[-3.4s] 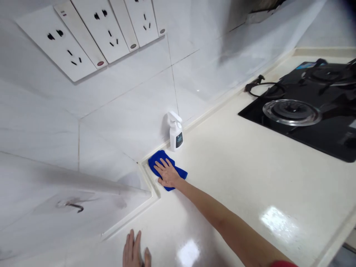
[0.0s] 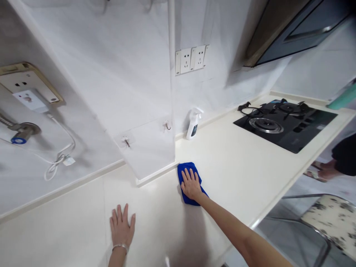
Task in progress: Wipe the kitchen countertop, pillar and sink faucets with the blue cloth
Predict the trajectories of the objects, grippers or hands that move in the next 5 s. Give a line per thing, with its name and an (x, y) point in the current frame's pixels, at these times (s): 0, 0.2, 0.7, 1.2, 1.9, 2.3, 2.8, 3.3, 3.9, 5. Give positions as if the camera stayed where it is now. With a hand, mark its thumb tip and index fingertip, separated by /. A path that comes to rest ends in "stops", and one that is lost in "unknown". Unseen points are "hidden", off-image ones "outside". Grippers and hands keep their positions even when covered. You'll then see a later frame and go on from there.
blue cloth: (191, 183) (179, 188) (153, 234) (210, 229) (216, 226) (160, 256) (203, 235) (233, 218) (179, 246) (168, 206)
left hand: (132, 215)/(125, 206) (133, 215)/(127, 205) (127, 216)/(127, 205) (130, 214)/(127, 204) (112, 229)/(106, 220) (113, 228)/(106, 220) (114, 226)/(106, 217) (114, 227)/(107, 218) (113, 228)/(107, 219) (111, 229)/(105, 220)
right hand: (182, 183)/(182, 171) (169, 189)/(171, 176) (142, 248)/(136, 227) (202, 233)/(194, 214) (205, 223)/(203, 206) outside/(146, 238) (195, 241)/(188, 220) (222, 216)/(222, 201) (168, 252)/(167, 226) (157, 210)/(159, 192)

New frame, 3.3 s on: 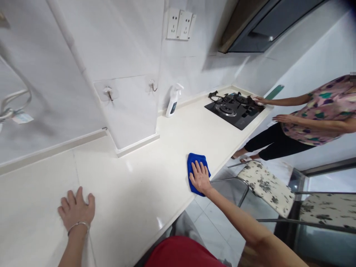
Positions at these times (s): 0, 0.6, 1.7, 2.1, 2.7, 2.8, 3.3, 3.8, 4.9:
blue cloth: (199, 174) (157, 199) (147, 172) (134, 191) (132, 191) (132, 192) (123, 192) (114, 188) (103, 154)
left hand: (90, 194)/(80, 189) (89, 194)/(80, 189) (86, 198)/(77, 191) (84, 199)/(77, 193) (135, 185)/(135, 175) (132, 185)/(133, 175) (124, 184)/(125, 174) (118, 180)/(114, 171) (110, 148)/(106, 142)
right hand: (191, 174)/(192, 163) (147, 205)/(147, 186) (137, 175)/(139, 161) (159, 182)/(155, 173) (174, 186)/(168, 180) (163, 198)/(154, 191) (156, 205)/(146, 201) (184, 189)/(182, 179) unknown

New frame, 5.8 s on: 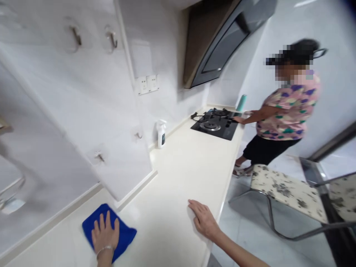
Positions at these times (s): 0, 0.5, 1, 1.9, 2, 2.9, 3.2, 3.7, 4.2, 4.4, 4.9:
blue cloth: (108, 232) (103, 229) (98, 226) (104, 212) (105, 210) (130, 248) (160, 253) (115, 262) outside outside (100, 230)

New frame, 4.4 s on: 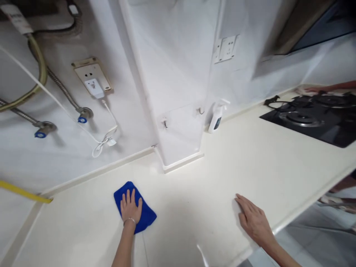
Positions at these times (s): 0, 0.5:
blue cloth: (134, 208) (150, 177)
left hand: (139, 198)/(133, 190) (154, 172)/(150, 164)

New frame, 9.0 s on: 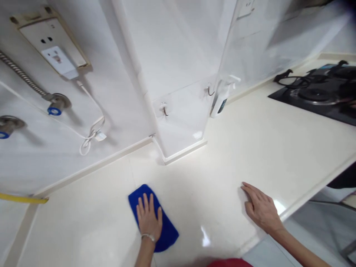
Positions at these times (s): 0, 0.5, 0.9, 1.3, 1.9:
blue cloth: (152, 219) (159, 173) (151, 160) (149, 160) (149, 219)
left hand: (155, 207)/(149, 195) (163, 166)/(159, 159) (155, 155)/(151, 148) (152, 154)/(148, 149) (153, 209)/(149, 196)

